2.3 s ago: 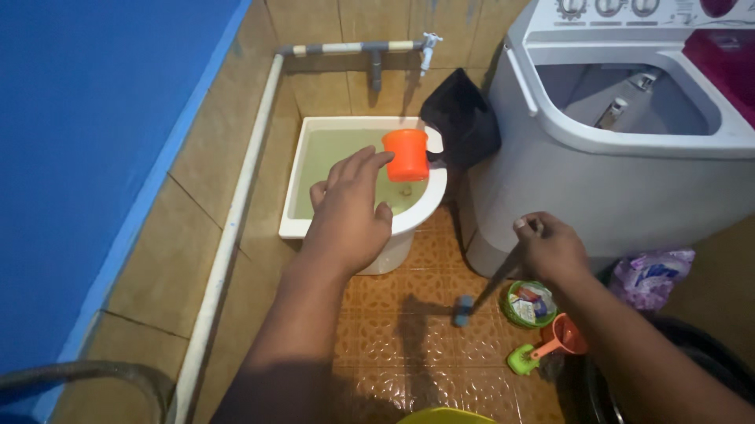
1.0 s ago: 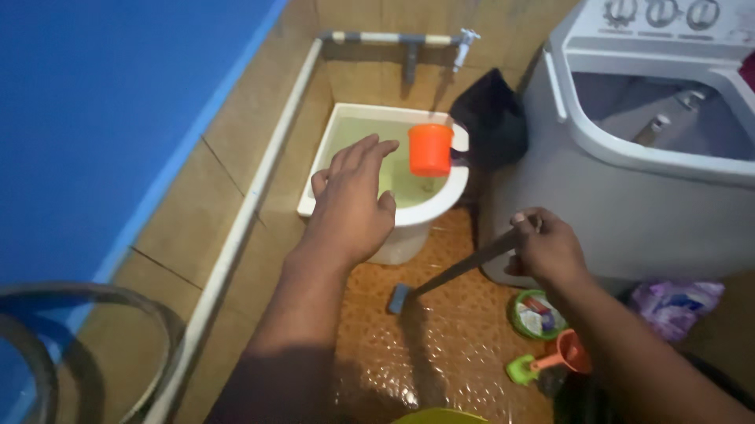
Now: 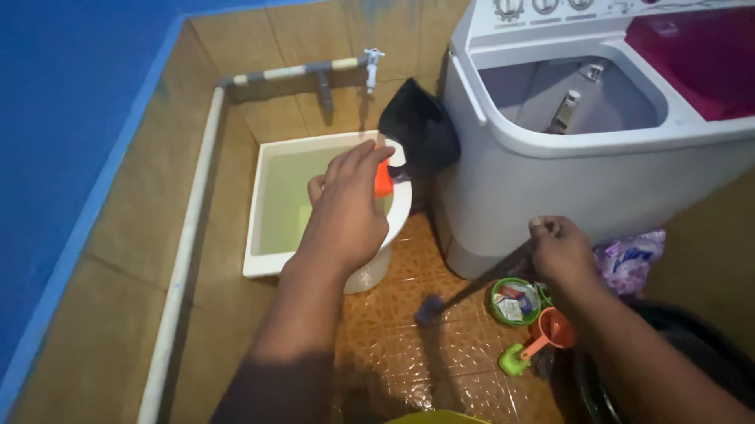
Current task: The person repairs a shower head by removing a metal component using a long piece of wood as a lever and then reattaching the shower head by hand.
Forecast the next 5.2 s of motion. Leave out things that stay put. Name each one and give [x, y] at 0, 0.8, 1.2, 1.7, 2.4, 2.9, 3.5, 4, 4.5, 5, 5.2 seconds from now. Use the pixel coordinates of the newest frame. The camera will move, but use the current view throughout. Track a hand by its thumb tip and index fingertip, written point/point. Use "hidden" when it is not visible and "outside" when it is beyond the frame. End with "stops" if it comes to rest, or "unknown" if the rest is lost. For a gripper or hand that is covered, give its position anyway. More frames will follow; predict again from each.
long wooden-handled blue brush: [486, 278] [445, 259] [458, 266] [455, 260] [469, 267] stops
left hand: [366, 204]/[387, 153] [346, 171]/[379, 122] [342, 178]/[372, 129] [357, 187]/[381, 136] [376, 191]/[397, 136] [372, 189]/[395, 136] stops
right hand: [534, 222]/[534, 226] [492, 222]/[495, 225] [497, 219]/[501, 224] [505, 215]/[506, 218] [516, 215]/[516, 220] stops

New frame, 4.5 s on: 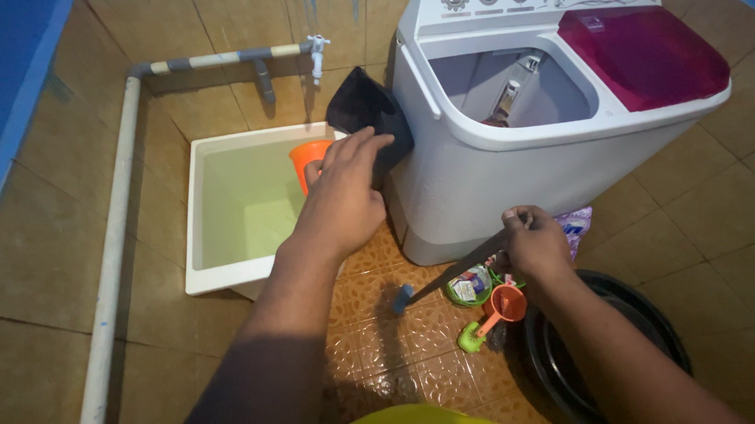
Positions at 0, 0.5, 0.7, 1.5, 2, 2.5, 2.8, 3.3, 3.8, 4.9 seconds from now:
long wooden-handled blue brush: [460, 266] [461, 265] [461, 263] [454, 258] [451, 260] [457, 258] [454, 257] [432, 245] [397, 238] [303, 263]
left hand: [364, 198]/[386, 137] [365, 199]/[385, 139] [364, 199]/[384, 139] [368, 201]/[386, 141] [368, 203]/[385, 142] [363, 203]/[382, 143] [364, 203]/[379, 142] [358, 206]/[368, 140] [363, 219]/[366, 150] [316, 221]/[312, 193]
right hand: [506, 213]/[505, 218] [505, 211]/[503, 216] [505, 210]/[503, 215] [489, 203]/[488, 207] [488, 202]/[486, 208] [488, 205]/[487, 208] [487, 204]/[486, 207] [454, 181]/[453, 190] [412, 159]/[413, 168] [276, 156]/[285, 163]

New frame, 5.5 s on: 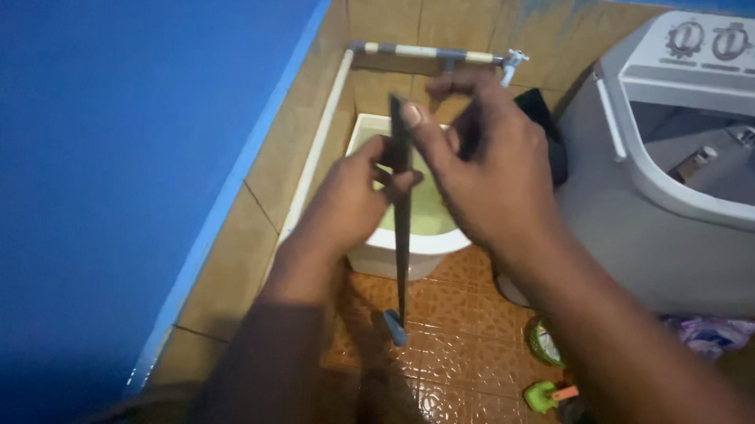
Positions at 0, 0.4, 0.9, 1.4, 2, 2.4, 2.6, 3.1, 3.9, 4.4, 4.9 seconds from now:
long wooden-handled blue brush: [402, 224] [329, 237] [267, 216] [270, 175] [282, 173] [258, 103] [231, 125] [288, 292] outside outside outside
round metal shower head with hose: hidden hidden hidden hidden outside outside outside [33, 234] outside hidden hidden
left hand: [417, 178]/[403, 159] [327, 179]/[321, 146] [256, 173]/[250, 142] [264, 126]/[243, 117] [291, 120]/[268, 106] [282, 147]/[238, 111] [205, 150]/[231, 108] [279, 265]/[271, 248] [104, 328]/[79, 358] outside unknown
right hand: [407, 113]/[437, 92] [251, 150]/[266, 118] [207, 168]/[203, 86] outside outside outside outside [99, 224]/[3, 163] [8, 225]/outside unknown

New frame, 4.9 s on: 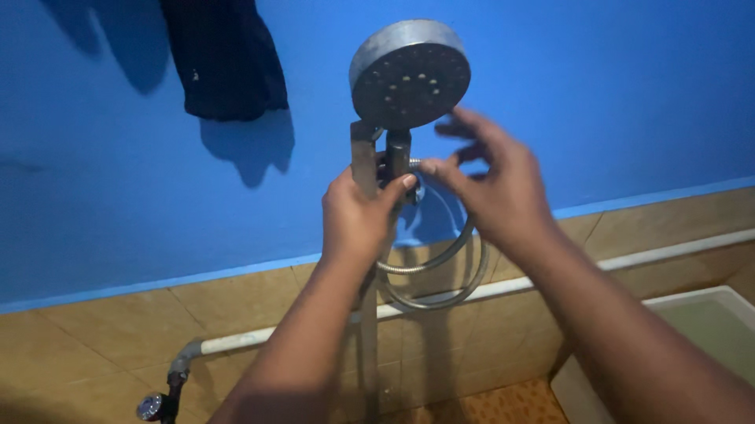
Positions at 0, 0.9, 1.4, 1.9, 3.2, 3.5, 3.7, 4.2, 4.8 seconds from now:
long wooden-handled blue brush: [368, 289] [329, 285] [335, 289] [321, 297] [334, 305] [342, 306] [343, 306] [330, 313] [347, 313]
round metal shower head with hose: [408, 82] [343, 70] [379, 81] [389, 94] [411, 101] [449, 109] [453, 108] [459, 116] [411, 98]
left hand: [413, 180]/[394, 163] [371, 168]/[355, 156] [387, 181]/[375, 179] [382, 195]/[366, 178] [384, 206]/[371, 170] [385, 204]/[380, 178] [379, 201]/[378, 181] [375, 203]/[369, 185] [371, 206]/[360, 197]
right hand: [425, 166]/[446, 106] [367, 222]/[376, 193] [382, 225]/[395, 201] [385, 228]/[394, 199] [389, 226]/[400, 199] [391, 222]/[397, 198] [390, 223]/[401, 195] [376, 223]/[393, 192] [373, 210]/[399, 187]

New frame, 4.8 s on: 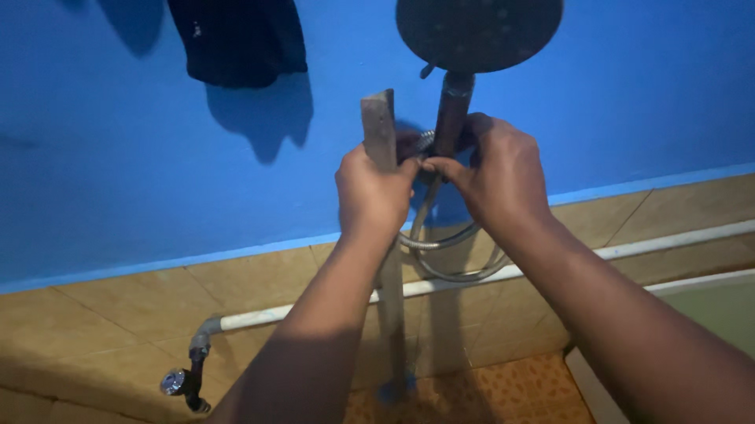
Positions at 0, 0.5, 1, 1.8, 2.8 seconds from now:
long wooden-handled blue brush: [390, 271] [387, 290] [387, 302] [380, 300] [379, 303]
round metal shower head with hose: [475, 33] [495, 37] [496, 34] [494, 30] [484, 31]
left hand: [417, 160]/[404, 151] [417, 187]/[399, 184] [430, 206]/[414, 203] [417, 208]/[404, 211] [419, 186]/[396, 175]
right hand: [423, 165]/[452, 140] [430, 149]/[445, 130] [428, 140]/[448, 121] [426, 144]/[449, 128] [413, 147]/[436, 130]

